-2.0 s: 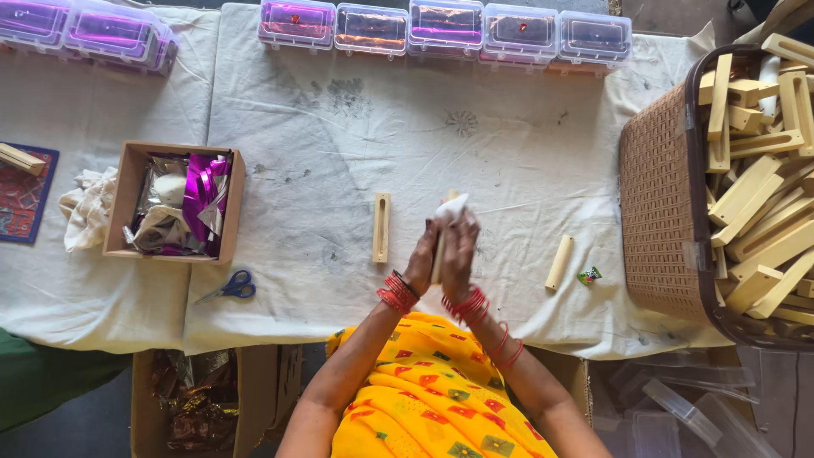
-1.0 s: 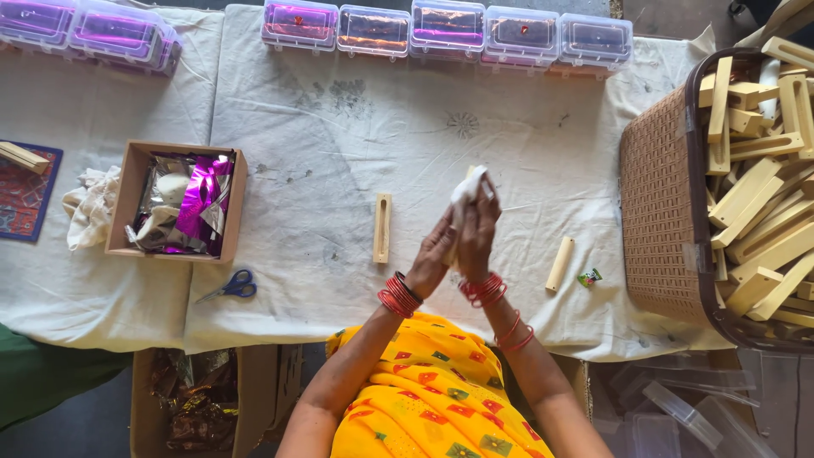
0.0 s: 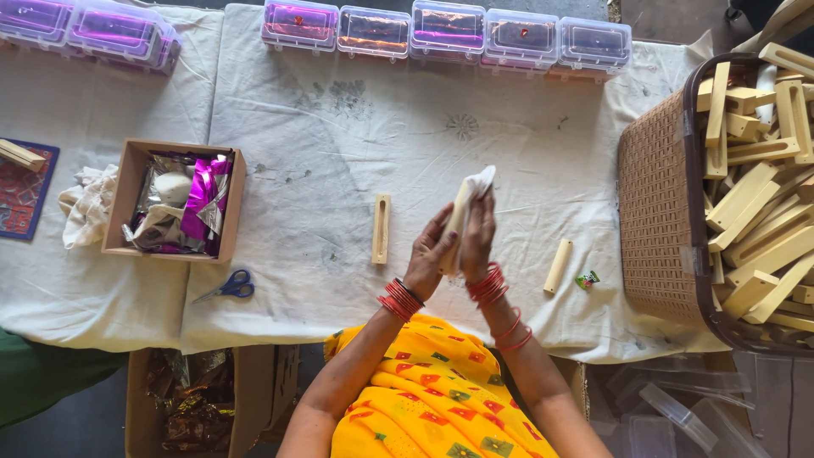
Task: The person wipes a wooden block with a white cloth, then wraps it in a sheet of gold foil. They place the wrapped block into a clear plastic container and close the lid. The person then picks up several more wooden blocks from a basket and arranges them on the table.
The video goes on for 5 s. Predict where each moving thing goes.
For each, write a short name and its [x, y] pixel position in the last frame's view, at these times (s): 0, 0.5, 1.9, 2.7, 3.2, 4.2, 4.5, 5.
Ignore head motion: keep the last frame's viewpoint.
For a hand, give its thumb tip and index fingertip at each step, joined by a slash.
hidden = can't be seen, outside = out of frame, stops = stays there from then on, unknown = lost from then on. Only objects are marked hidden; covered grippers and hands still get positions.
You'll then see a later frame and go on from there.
slotted wooden block: [457, 226] [462, 235] [444, 234] [440, 245] [441, 228] [427, 219] [439, 240] [424, 228]
white wiping cloth: [478, 186] [474, 195] [436, 215] [445, 213] [428, 221] [424, 232] [450, 203] [416, 259]
left hand: [453, 233]/[451, 204] [449, 238]/[454, 216] [432, 226]/[443, 217] [417, 217]/[451, 226] [402, 212]/[441, 211] [412, 214]/[425, 198] [431, 228]/[438, 215] [415, 220]/[416, 201]
right hand: [481, 200]/[485, 179] [470, 211]/[478, 184] [448, 235]/[449, 217] [458, 233]/[446, 213] [443, 241]/[435, 220] [434, 254]/[432, 228] [453, 231]/[449, 205] [434, 272]/[425, 249]

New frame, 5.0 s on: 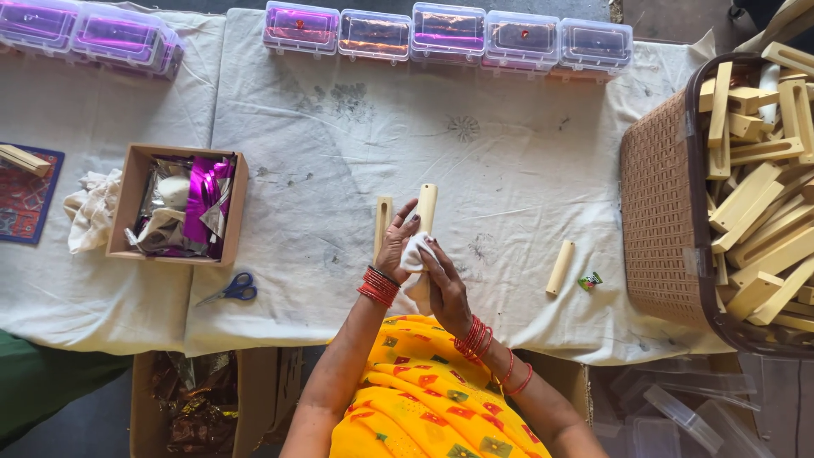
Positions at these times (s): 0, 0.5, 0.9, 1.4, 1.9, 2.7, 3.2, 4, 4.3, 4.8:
slotted wooden block: [424, 226] [437, 234] [415, 217] [431, 227] [437, 237] [433, 237] [431, 238] [434, 245] [417, 232] [427, 234]
white wiping cloth: [416, 257] [431, 222] [405, 257] [441, 212] [466, 216] [458, 221] [433, 231] [451, 205] [406, 269] [429, 238]
left hand: [414, 219]/[416, 201] [430, 230]/[441, 215] [400, 209]/[414, 187] [422, 217]/[434, 199] [436, 227]/[447, 208] [432, 229]/[440, 210] [418, 226]/[437, 212] [427, 230]/[441, 216] [409, 220]/[419, 207] [421, 224]/[431, 210]
right hand: [433, 270]/[424, 247] [441, 247]/[434, 224] [431, 270]/[417, 249] [453, 230]/[445, 208] [464, 225]/[456, 212] [464, 235]/[450, 216] [447, 251]/[442, 230] [460, 229]/[456, 203] [421, 283]/[407, 268] [435, 259]/[432, 241]

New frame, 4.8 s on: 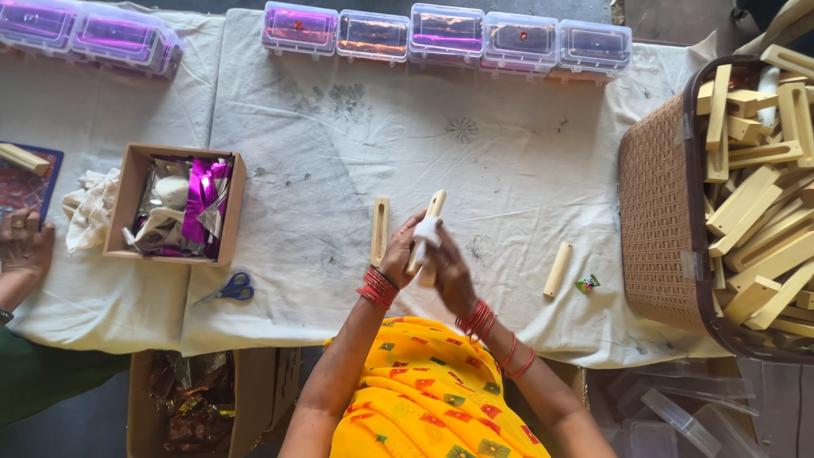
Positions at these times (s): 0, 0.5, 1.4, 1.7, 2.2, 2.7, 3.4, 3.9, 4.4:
slotted wooden block: [426, 233] [431, 243] [416, 228] [434, 243] [431, 252] [427, 232] [433, 241] [417, 227] [427, 237]
white wiping cloth: [427, 237] [454, 207] [407, 259] [449, 203] [446, 212] [414, 249] [434, 230] [416, 258] [448, 214]
left hand: [420, 223]/[430, 208] [432, 233]/[442, 218] [403, 214]/[421, 214] [426, 225]/[437, 221] [426, 232]/[439, 227] [392, 210]/[425, 220] [395, 215]/[435, 225] [408, 215]/[412, 203] [420, 221]/[429, 204]
right hand: [433, 258]/[430, 240] [456, 226]/[456, 200] [421, 274]/[409, 258] [457, 229]/[451, 199] [446, 238]/[439, 217] [425, 270]/[411, 260] [437, 242]/[422, 228] [430, 268]/[421, 247] [450, 243]/[451, 214]

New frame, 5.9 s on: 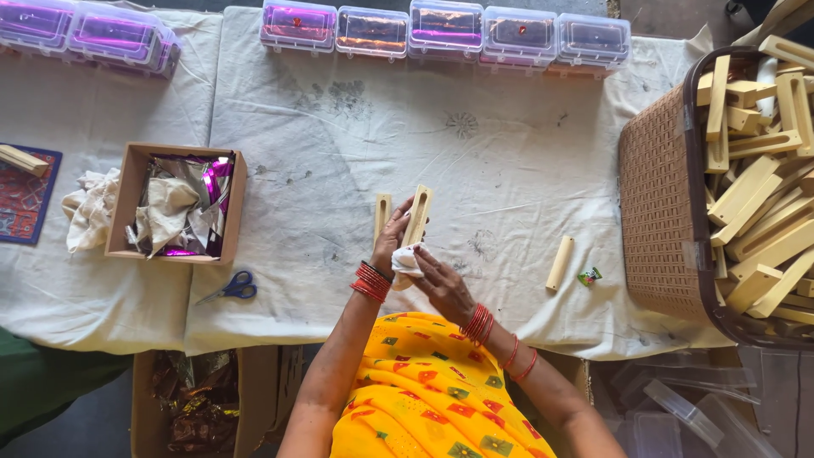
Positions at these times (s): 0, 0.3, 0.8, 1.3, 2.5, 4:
slotted wooden block: [415, 228] [431, 246] [430, 231] [414, 218] [416, 211] [433, 236]
white wiping cloth: [406, 265] [457, 199] [440, 217] [417, 246] [419, 237] [451, 193]
left hand: [406, 214]/[415, 197] [428, 224]/[441, 211] [421, 216]/[435, 211] [410, 202]/[418, 188] [407, 202]/[420, 185] [422, 218]/[447, 218]
right hand: [426, 276]/[407, 269] [466, 227]/[454, 200] [445, 238]/[433, 227] [427, 268]/[415, 250] [428, 256]/[419, 236] [454, 215]/[445, 190]

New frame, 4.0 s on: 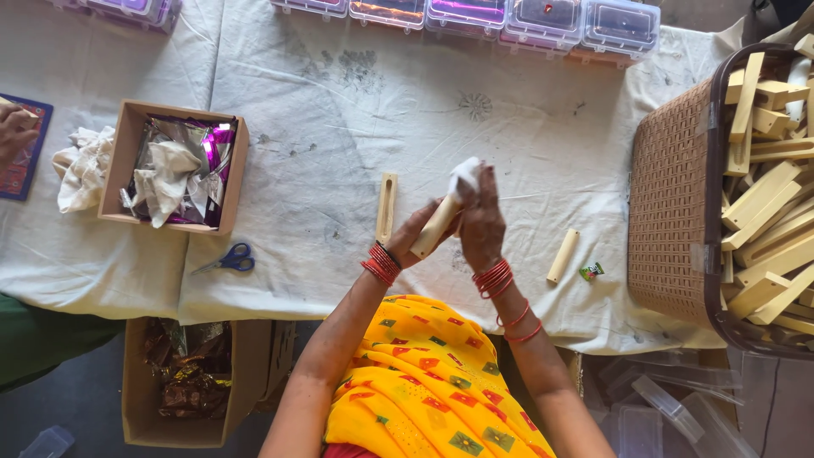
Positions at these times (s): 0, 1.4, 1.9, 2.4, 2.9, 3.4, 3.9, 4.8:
slotted wooden block: [441, 219] [443, 223] [420, 205] [431, 199] [433, 207] [442, 222] [435, 208] [439, 215]
white wiping cloth: [466, 177] [466, 180] [420, 232] [420, 233] [433, 221] [469, 190] [438, 230] [453, 211]
left hand: [432, 200]/[456, 201] [431, 205]/[451, 203] [413, 193]/[427, 173] [413, 198]/[435, 200] [419, 203]/[436, 191] [439, 208]/[450, 197] [424, 200]/[437, 191] [432, 205]/[444, 201]
right hand: [466, 199]/[459, 173] [469, 205]/[465, 175] [435, 251]/[420, 229] [438, 248]/[422, 229] [445, 233]/[439, 212] [472, 199]/[469, 182] [442, 249]/[431, 236] [456, 228]/[452, 215]

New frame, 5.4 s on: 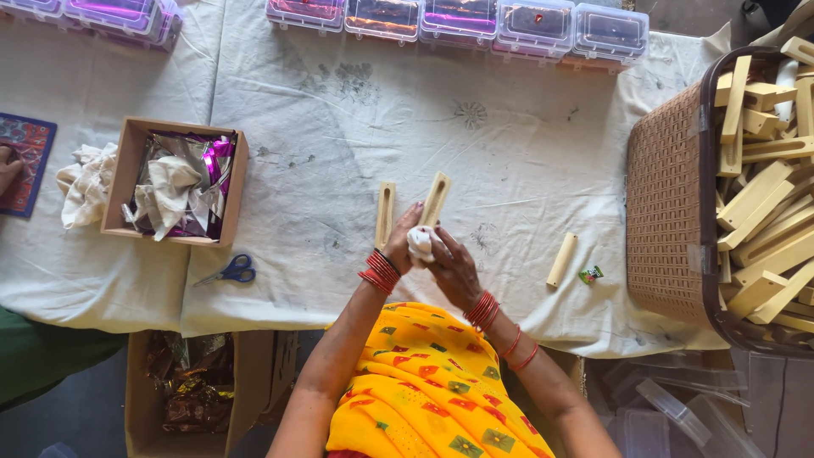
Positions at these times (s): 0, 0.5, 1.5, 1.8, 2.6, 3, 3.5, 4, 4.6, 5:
slotted wooden block: [430, 214] [427, 214] [428, 213] [427, 205] [430, 213] [420, 214] [423, 214] [434, 209] [444, 231] [427, 199]
white wiping cloth: [424, 244] [422, 238] [450, 210] [427, 242] [431, 221] [433, 228] [427, 232] [439, 237] [471, 194] [425, 245]
left hand: [417, 204]/[433, 204] [414, 202]/[431, 206] [416, 201]/[429, 205] [422, 200]/[431, 186] [427, 214]/[430, 196] [416, 204]/[419, 195] [418, 205]/[418, 195] [427, 206]/[436, 192] [442, 243]/[454, 214] [413, 202]/[432, 185]
right hand: [432, 259]/[423, 250] [428, 257]/[416, 246] [439, 250]/[440, 221] [434, 274]/[418, 248] [433, 247]/[422, 223] [438, 263]/[423, 238] [424, 252]/[407, 235] [439, 265]/[424, 244] [455, 224]/[457, 193] [426, 266]/[421, 237]

